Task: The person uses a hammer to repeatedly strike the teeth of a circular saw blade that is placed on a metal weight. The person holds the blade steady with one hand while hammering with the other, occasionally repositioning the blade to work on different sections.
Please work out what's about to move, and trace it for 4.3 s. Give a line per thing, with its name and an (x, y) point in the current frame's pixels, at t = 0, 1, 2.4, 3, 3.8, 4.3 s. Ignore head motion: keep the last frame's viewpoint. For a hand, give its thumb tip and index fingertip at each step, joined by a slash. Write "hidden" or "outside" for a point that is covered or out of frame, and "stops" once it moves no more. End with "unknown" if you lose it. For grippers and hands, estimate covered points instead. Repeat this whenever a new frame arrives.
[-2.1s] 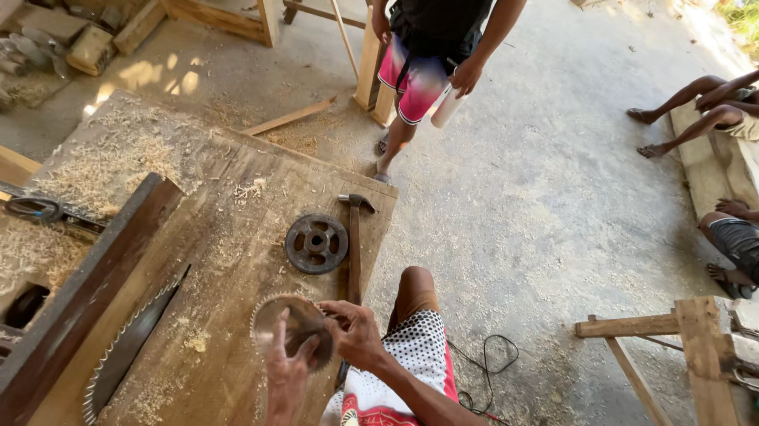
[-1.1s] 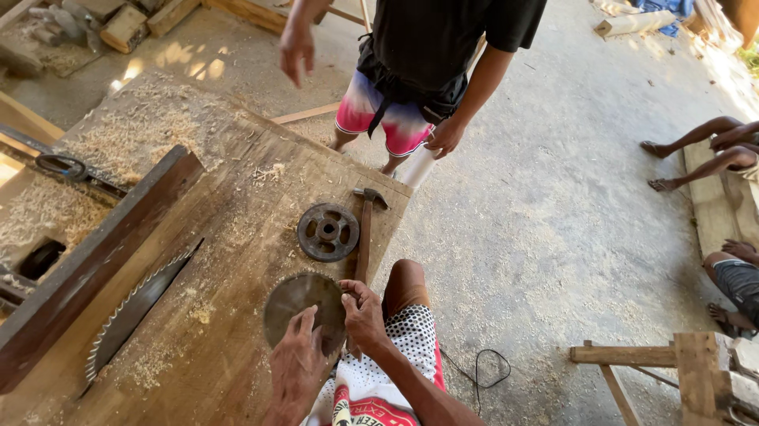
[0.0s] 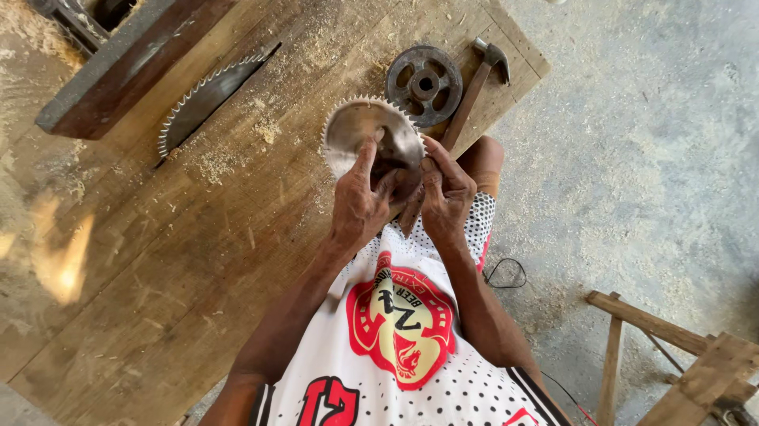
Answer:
small circular saw blade: (374, 148) (393, 161) (370, 155) (373, 149) (379, 113) (386, 111)
claw hammer with wooden handle: (461, 115) (461, 115) (461, 115) (461, 115) (460, 130) (487, 154)
left hand: (399, 176)/(375, 131) (408, 192)/(387, 132) (406, 192)/(379, 131) (414, 185)/(408, 137) (418, 146)/(415, 102) (419, 145)/(420, 103)
right hand: (425, 162)/(425, 140) (412, 185)/(419, 155) (410, 177)/(412, 144) (422, 160)/(424, 135) (436, 167)/(467, 149) (464, 198)/(478, 194)

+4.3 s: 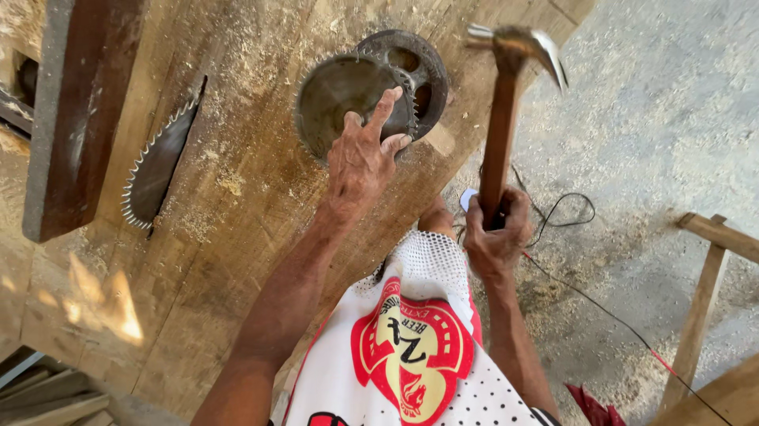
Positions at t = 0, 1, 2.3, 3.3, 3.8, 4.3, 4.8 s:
claw hammer with wooden handle: (499, 136) (454, 162) (462, 160) (448, 158) (462, 157) (464, 159) (452, 156)
left hand: (408, 143)/(397, 89) (407, 147)/(393, 82) (405, 150)/(388, 81) (404, 154)/(389, 83) (400, 157)/(386, 85) stops
right hand: (474, 196)/(492, 188) (446, 162)/(466, 120) (450, 158)/(478, 119) (439, 156)/(460, 120) (452, 157)/(476, 120) (451, 158)/(477, 119) (443, 153)/(463, 115)

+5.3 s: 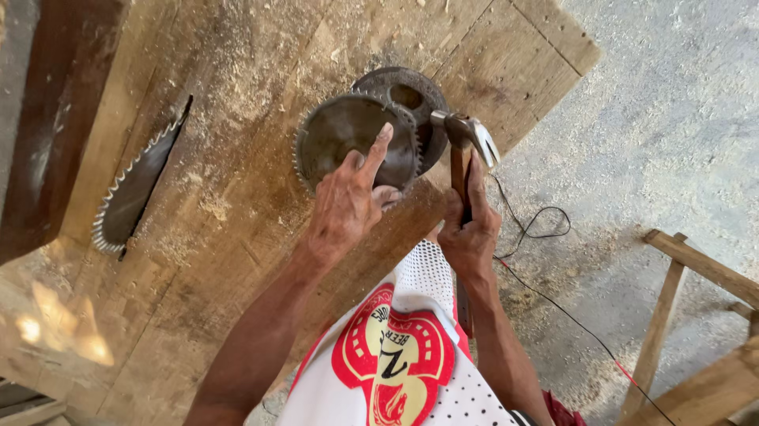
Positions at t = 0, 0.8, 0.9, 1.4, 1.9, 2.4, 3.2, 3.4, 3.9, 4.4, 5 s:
small circular saw blade: (357, 150) (360, 157) (361, 158) (363, 156) (364, 160) (366, 162) (366, 163) (365, 165) (369, 168) stops
left hand: (398, 198)/(385, 130) (397, 204)/(393, 136) (397, 205)/(393, 136) (398, 204)/(393, 137) (399, 214)/(387, 138) (394, 211)/(389, 141) (398, 216)/(392, 145) (394, 217)/(392, 146) (390, 219)/(394, 146) (391, 218)/(395, 149) (392, 216)/(387, 143)
right hand: (455, 192)/(478, 158) (443, 189)/(464, 150) (444, 190)/(464, 152) (457, 189)/(478, 153) (451, 192)/(474, 156) (445, 190)/(467, 152) (451, 194)/(474, 159) (451, 194)/(477, 158) (448, 193)/(471, 155) (453, 198)/(471, 163) (427, 181)/(470, 141)

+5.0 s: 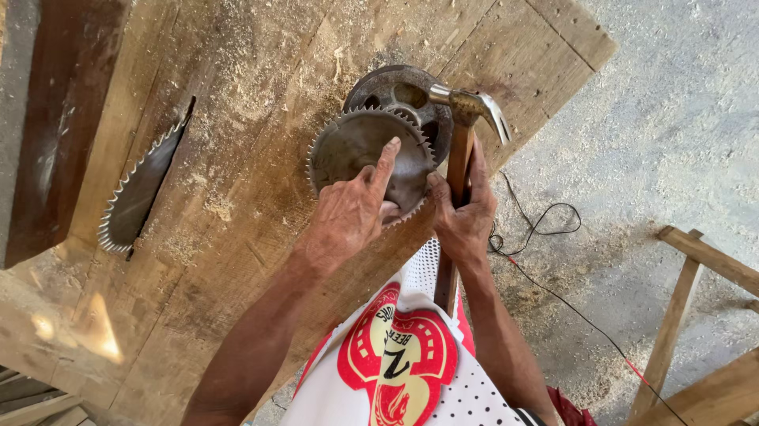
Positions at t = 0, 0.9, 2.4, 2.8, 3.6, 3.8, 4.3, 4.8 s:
left hand: (394, 212)/(389, 139) (394, 210)/(388, 137) (390, 216)/(396, 144) (391, 217)/(395, 144) (396, 212)/(386, 141) (391, 206)/(372, 137) (397, 203)/(383, 137) (399, 202)/(383, 138)
right hand: (430, 177)/(474, 135) (449, 189)/(470, 151) (453, 184)/(478, 144) (456, 189)/(474, 150) (427, 179)/(462, 141) (427, 179)/(462, 142) (443, 182)/(475, 141) (457, 190)/(484, 149)

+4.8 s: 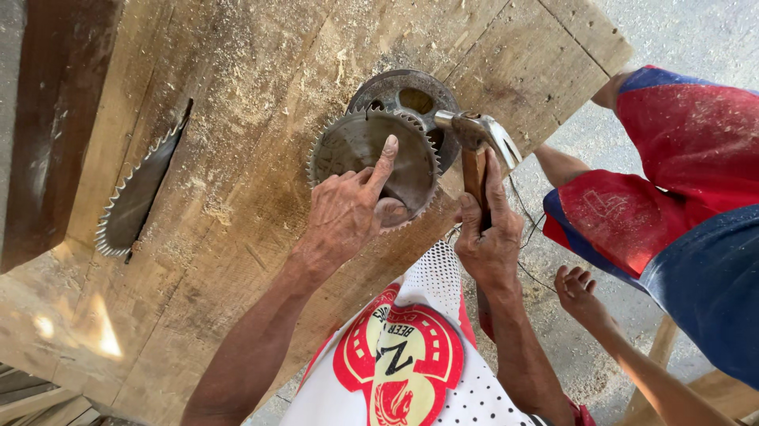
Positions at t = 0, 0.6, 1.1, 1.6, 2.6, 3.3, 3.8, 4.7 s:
small circular saw blade: (374, 170) (373, 173) (373, 170) (377, 171) (376, 171) (377, 167) (373, 166) (337, 259)
claw hammer with wooden handle: (476, 196) (468, 194) (470, 192) (467, 185) (469, 190) (465, 177) (459, 186) (383, 298)
left hand: (403, 205)/(388, 139) (398, 205)/(390, 142) (402, 206)/(392, 144) (400, 205)/(395, 143) (398, 212)/(402, 145) (394, 210)/(401, 144) (396, 199)/(380, 131) (361, 295)/(328, 206)
right hand: (464, 194)/(493, 152) (455, 195)/(482, 152) (458, 194)/(479, 155) (439, 181)/(488, 137) (457, 194)/(477, 152) (437, 172)/(476, 128) (433, 180)/(471, 138) (349, 329)/(348, 237)

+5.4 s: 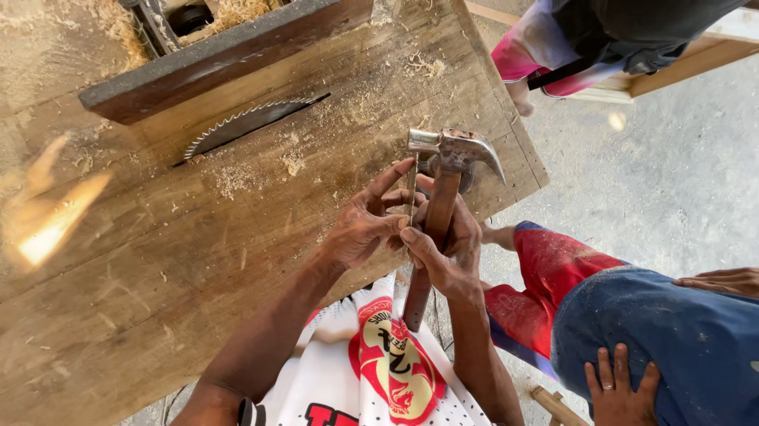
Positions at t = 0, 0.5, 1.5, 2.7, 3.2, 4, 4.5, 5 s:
small circular saw blade: (413, 199) (414, 188) (410, 185) (422, 186) (423, 181) (408, 181) stops
claw hammer with wooden handle: (439, 215) (459, 212) (468, 230) (467, 246) (465, 252) (467, 240) (469, 227) (466, 229)
left hand: (400, 220)/(407, 162) (421, 215)/(417, 159) (430, 217)/(440, 184) (425, 200)/(422, 169) (435, 208)/(436, 174) (428, 212)/(435, 182) stops
right hand: (406, 229)/(423, 179) (431, 221)/(446, 175) (457, 218)/(462, 201) (458, 233)/(460, 234) (457, 241)/(459, 243) (459, 235)/(481, 217) (458, 227)/(482, 206) (456, 229)/(478, 210)

